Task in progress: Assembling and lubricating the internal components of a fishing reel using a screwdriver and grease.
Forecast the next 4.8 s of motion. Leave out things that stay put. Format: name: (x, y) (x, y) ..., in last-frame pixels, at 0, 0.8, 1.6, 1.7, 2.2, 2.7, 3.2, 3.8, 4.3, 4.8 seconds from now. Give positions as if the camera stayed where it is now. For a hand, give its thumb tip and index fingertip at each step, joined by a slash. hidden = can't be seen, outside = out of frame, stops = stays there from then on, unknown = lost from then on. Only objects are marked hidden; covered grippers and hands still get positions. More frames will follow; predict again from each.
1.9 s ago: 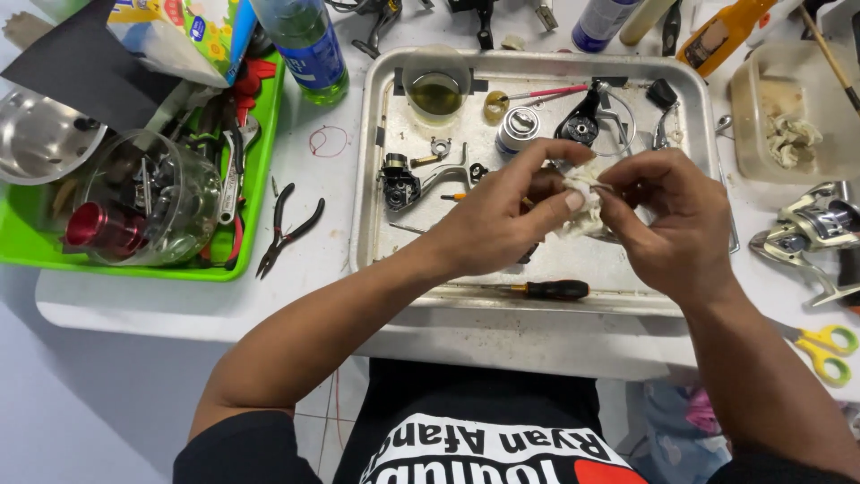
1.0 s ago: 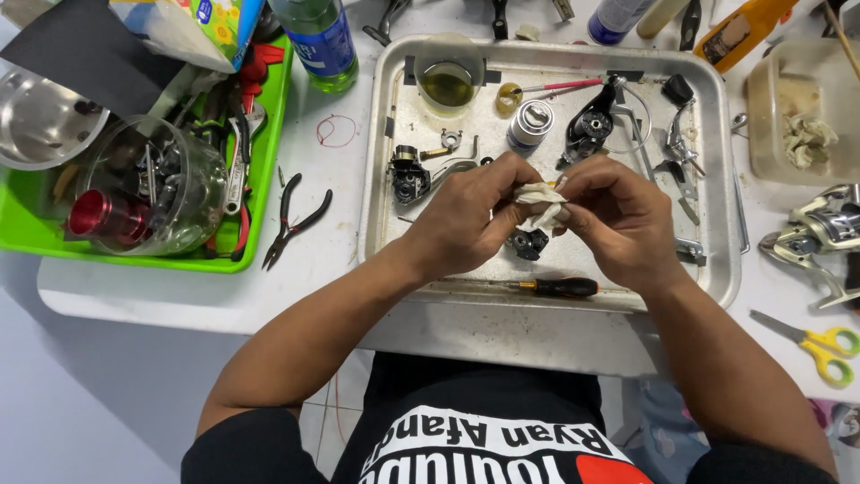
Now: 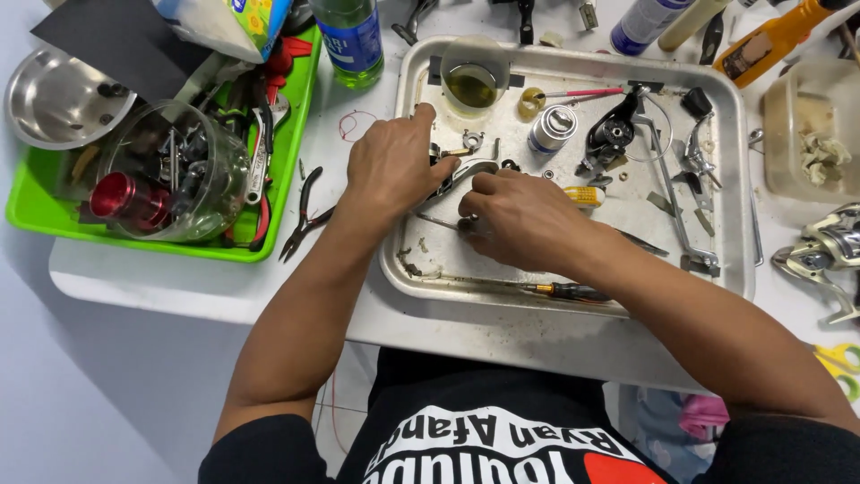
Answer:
black reel body with silver foot: (439, 177) (438, 179) (464, 145) (475, 145) (488, 167) (499, 162) (503, 155) (510, 163) stops
small round metal gear: hidden (467, 205) (494, 189) (511, 192) (515, 204) (519, 189) stops
left hand: (450, 162)/(424, 130) (434, 125)/(416, 113) (449, 82)/(442, 71) (437, 76)/(464, 81) (429, 100)/(478, 103) (459, 118)/(508, 116) (504, 168)/(518, 116) (515, 193)/(530, 123) (518, 186)/(531, 122) (506, 197)/(528, 117)
right hand: (476, 241)/(472, 216) (468, 216)/(470, 198) (496, 209)/(497, 180) (510, 214)/(514, 184) (507, 217)/(519, 193) (515, 204)/(530, 178) (514, 187)/(523, 160) (528, 178)/(537, 152) (542, 164)/(551, 144) (530, 187)/(527, 170)

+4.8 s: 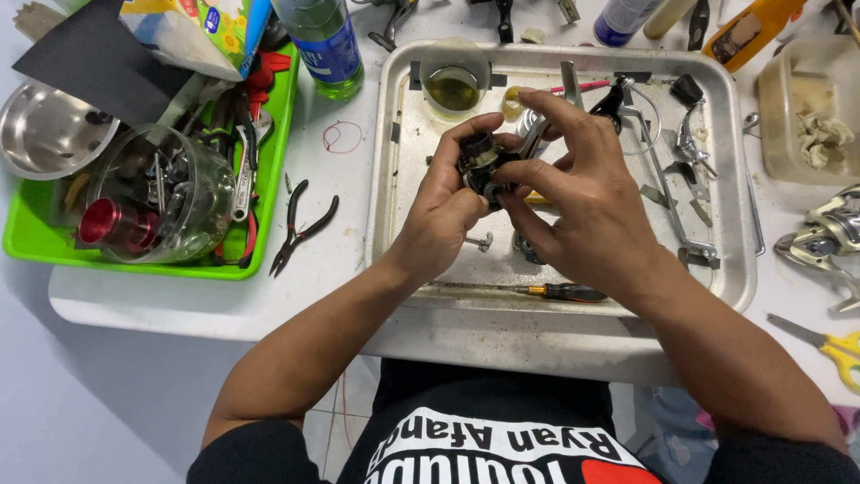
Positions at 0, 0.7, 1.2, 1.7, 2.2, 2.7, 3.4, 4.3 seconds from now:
left hand: (483, 202)/(499, 120) (481, 188)/(496, 121) (491, 193)/(501, 124) (490, 200)/(504, 126) (492, 206)/(506, 129) (494, 210)/(510, 134) (491, 206)/(512, 134) (473, 197)/(489, 133)
right hand: (506, 190)/(500, 174) (512, 179)/(508, 191) (498, 193)/(505, 173) (511, 189)/(502, 182) (506, 195)/(504, 183) (505, 193)/(498, 187) (518, 190)/(509, 189) (475, 430)/(416, 416)

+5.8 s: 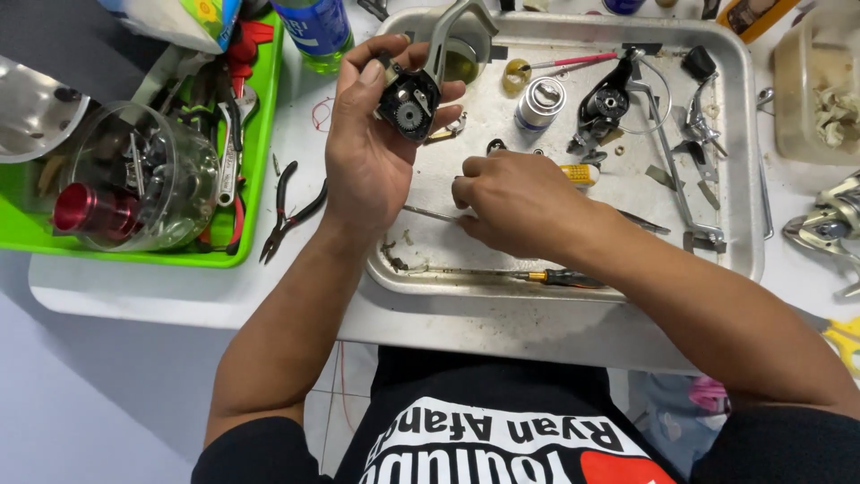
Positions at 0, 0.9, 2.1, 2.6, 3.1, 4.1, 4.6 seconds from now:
black reel body with silver foot: (408, 102) (395, 97) (425, 104) (463, 125) (506, 195) (519, 234) (514, 220)
small round metal gear: (408, 116) (398, 112) (430, 122) (465, 146) (497, 209) (507, 245) (499, 235)
thin metal main shaft: (430, 214) (437, 220) (462, 138) (443, 115) (491, 134) (532, 171) (527, 165)
left hand: (378, 73)/(399, 48) (354, 62)/(386, 43) (355, 81)/(421, 51) (414, 111)/(465, 78) (474, 123)/(542, 157) (504, 151)/(565, 212) (488, 136)/(555, 192)
right hand: (464, 221)/(470, 209) (477, 218)/(491, 217) (506, 170)/(519, 163) (492, 155)/(500, 150) (566, 83)/(579, 88) (529, 133)/(554, 165) (529, 134)/(541, 164)

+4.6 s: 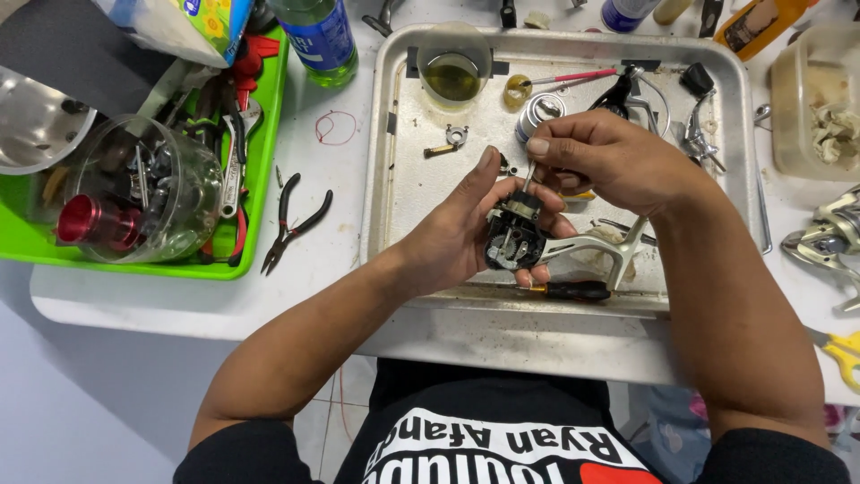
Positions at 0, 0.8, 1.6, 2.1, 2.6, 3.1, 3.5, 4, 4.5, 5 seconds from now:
black reel body with silver foot: (515, 235) (505, 223) (501, 223) (504, 228) (513, 240) (513, 242) (519, 242) (514, 227) (452, 163) (448, 160)
small round metal gear: (500, 250) (491, 235) (487, 233) (491, 240) hidden hidden hidden hidden hidden hidden
thin metal main shaft: (528, 180) (525, 172) (523, 173) (528, 177) (539, 185) (532, 184) (530, 185) (524, 159) (426, 100) (420, 91)
left hand: (490, 152)/(556, 207) (487, 146)/(546, 199) (495, 147)/(544, 202) (501, 153)/(549, 211) (523, 182)/(555, 216) (533, 200)/(551, 217) (535, 204)/(556, 203) (524, 190)/(547, 189) (431, 123)/(467, 103) (428, 123)/(463, 101)
right hand: (530, 149)/(541, 178) (530, 143)/(535, 166) (534, 145)/(529, 169) (538, 148)/(549, 175) (546, 156)/(573, 178) (538, 155)/(558, 175) (528, 158)/(558, 169) (560, 107)/(555, 134) (588, 248)/(598, 207) (622, 273)/(631, 270)

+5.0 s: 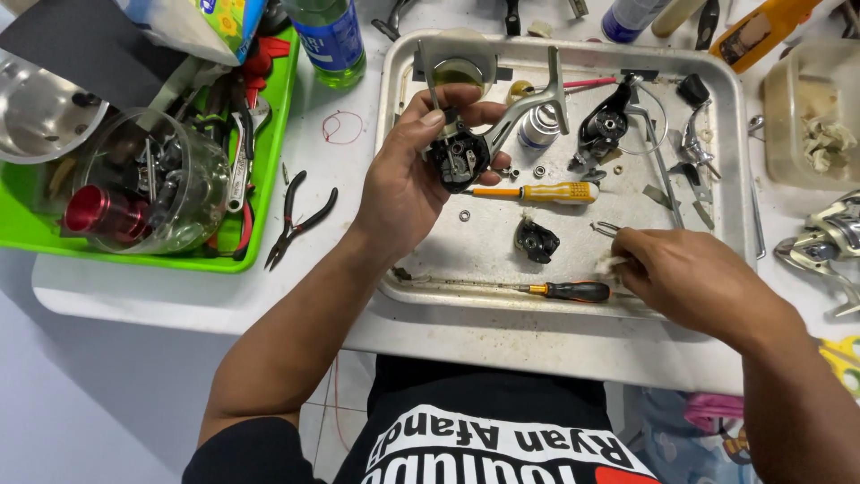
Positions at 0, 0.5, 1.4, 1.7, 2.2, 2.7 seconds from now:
black reel body with silver foot: (457, 156) (458, 152) (448, 137) (432, 123) (432, 115) (445, 128)
thin metal main shaft: (431, 89) (428, 85) (410, 73) (385, 63) (389, 61) (409, 71)
left hand: (439, 119)/(472, 99) (445, 125)/(472, 93) (423, 110)/(457, 82) (398, 93)/(435, 72) (400, 90)/(438, 70) (420, 101)/(453, 83)
right hand: (622, 273)/(631, 270) (582, 221)/(587, 184) (554, 223)/(568, 195) (566, 179)/(576, 167) (612, 158)/(621, 157) (594, 165)/(606, 163)

